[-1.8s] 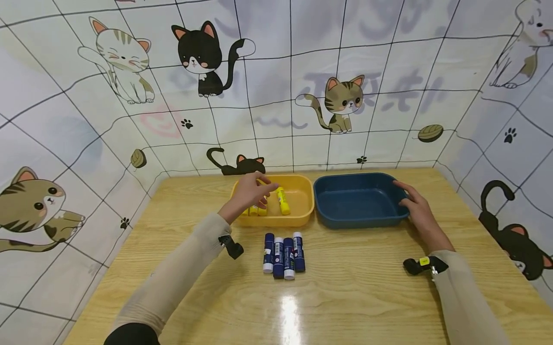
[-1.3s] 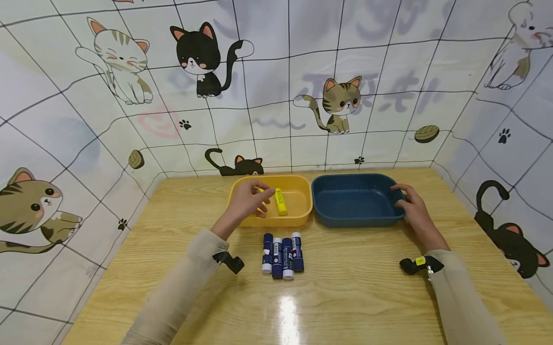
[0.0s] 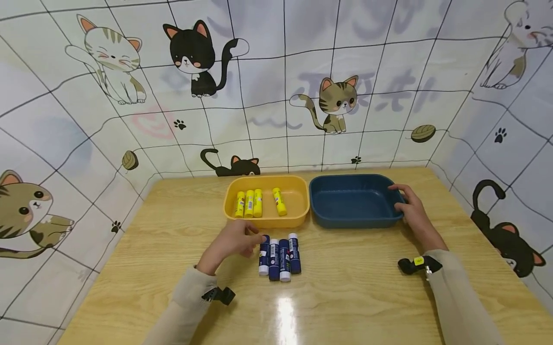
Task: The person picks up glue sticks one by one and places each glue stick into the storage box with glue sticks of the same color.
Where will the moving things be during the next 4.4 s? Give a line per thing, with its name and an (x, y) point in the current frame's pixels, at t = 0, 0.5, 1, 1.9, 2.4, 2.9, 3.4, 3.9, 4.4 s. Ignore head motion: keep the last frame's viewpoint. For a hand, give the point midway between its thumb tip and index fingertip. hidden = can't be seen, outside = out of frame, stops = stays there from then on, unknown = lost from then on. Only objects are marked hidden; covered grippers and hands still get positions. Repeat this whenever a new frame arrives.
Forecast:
blue glue stick with white end: (264, 256) (263, 254) (261, 254) (259, 253) (259, 247) (259, 240) (267, 230) (291, 209) (318, 197)
left hand: (266, 238) (268, 243) (269, 244) (269, 245) (268, 238) (266, 229) (272, 219) (295, 199) (322, 187)

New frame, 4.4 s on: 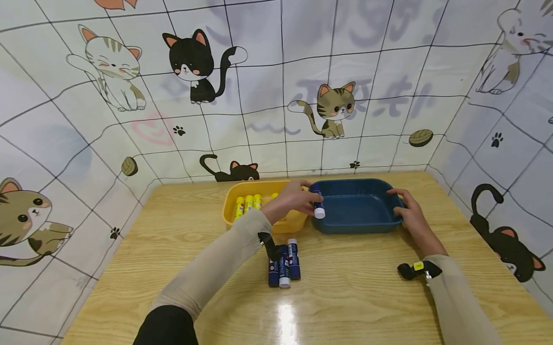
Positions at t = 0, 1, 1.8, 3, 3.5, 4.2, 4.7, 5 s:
blue glue stick with white end: (317, 202) (331, 213) (328, 216) (319, 209) stops
left hand: (321, 192) (337, 206) (335, 203) (326, 194) (295, 215) (274, 233) (275, 244) (278, 248)

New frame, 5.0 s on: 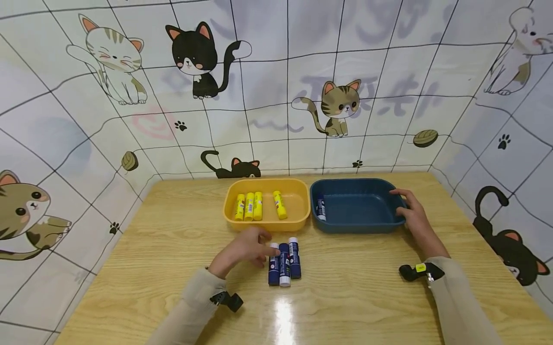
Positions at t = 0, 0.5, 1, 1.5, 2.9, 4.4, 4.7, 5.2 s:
blue glue stick with white end: (273, 265) (273, 264) (266, 265) (262, 260) (267, 239) (270, 228) (276, 223) (283, 217)
left hand: (279, 247) (277, 247) (275, 250) (272, 251) (274, 227) (275, 216) (280, 211) (288, 205)

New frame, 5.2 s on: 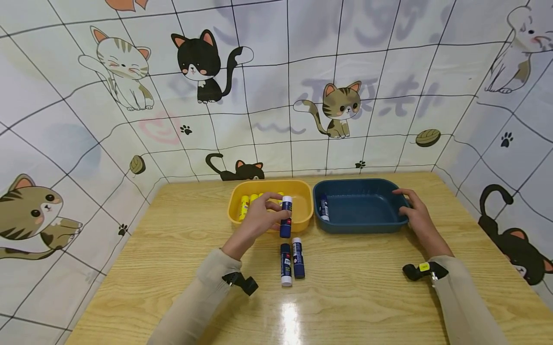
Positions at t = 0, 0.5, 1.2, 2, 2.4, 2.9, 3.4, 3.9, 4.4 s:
blue glue stick with white end: (286, 217) (293, 213) (305, 203) (324, 195) (333, 195) (341, 203) (340, 208) (338, 213) (339, 213)
left hand: (291, 206) (297, 202) (310, 192) (331, 185) (339, 189) (349, 194) (346, 199) (346, 205) (346, 206)

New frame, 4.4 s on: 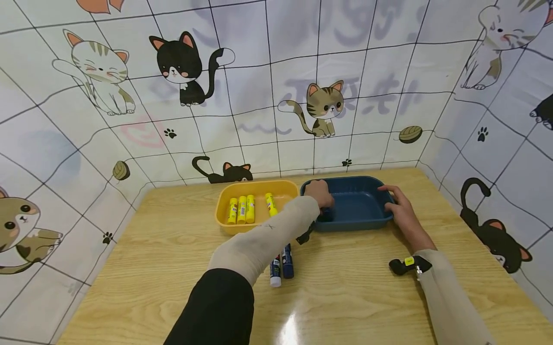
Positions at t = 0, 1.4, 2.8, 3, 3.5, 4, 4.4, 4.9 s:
left hand: (333, 204) (326, 198) (277, 234) (275, 236) (274, 243) (278, 248) (279, 251) (275, 253)

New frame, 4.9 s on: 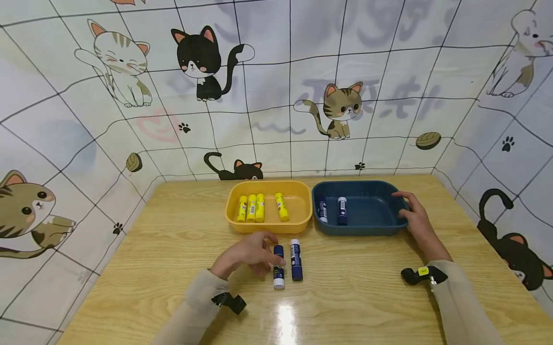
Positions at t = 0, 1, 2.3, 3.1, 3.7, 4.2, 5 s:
blue glue stick with white end: (278, 266) (281, 267) (280, 252) (283, 251) (285, 248) (285, 238) (295, 210)
left hand: (284, 254) (289, 258) (287, 242) (289, 241) (290, 238) (289, 227) (298, 200)

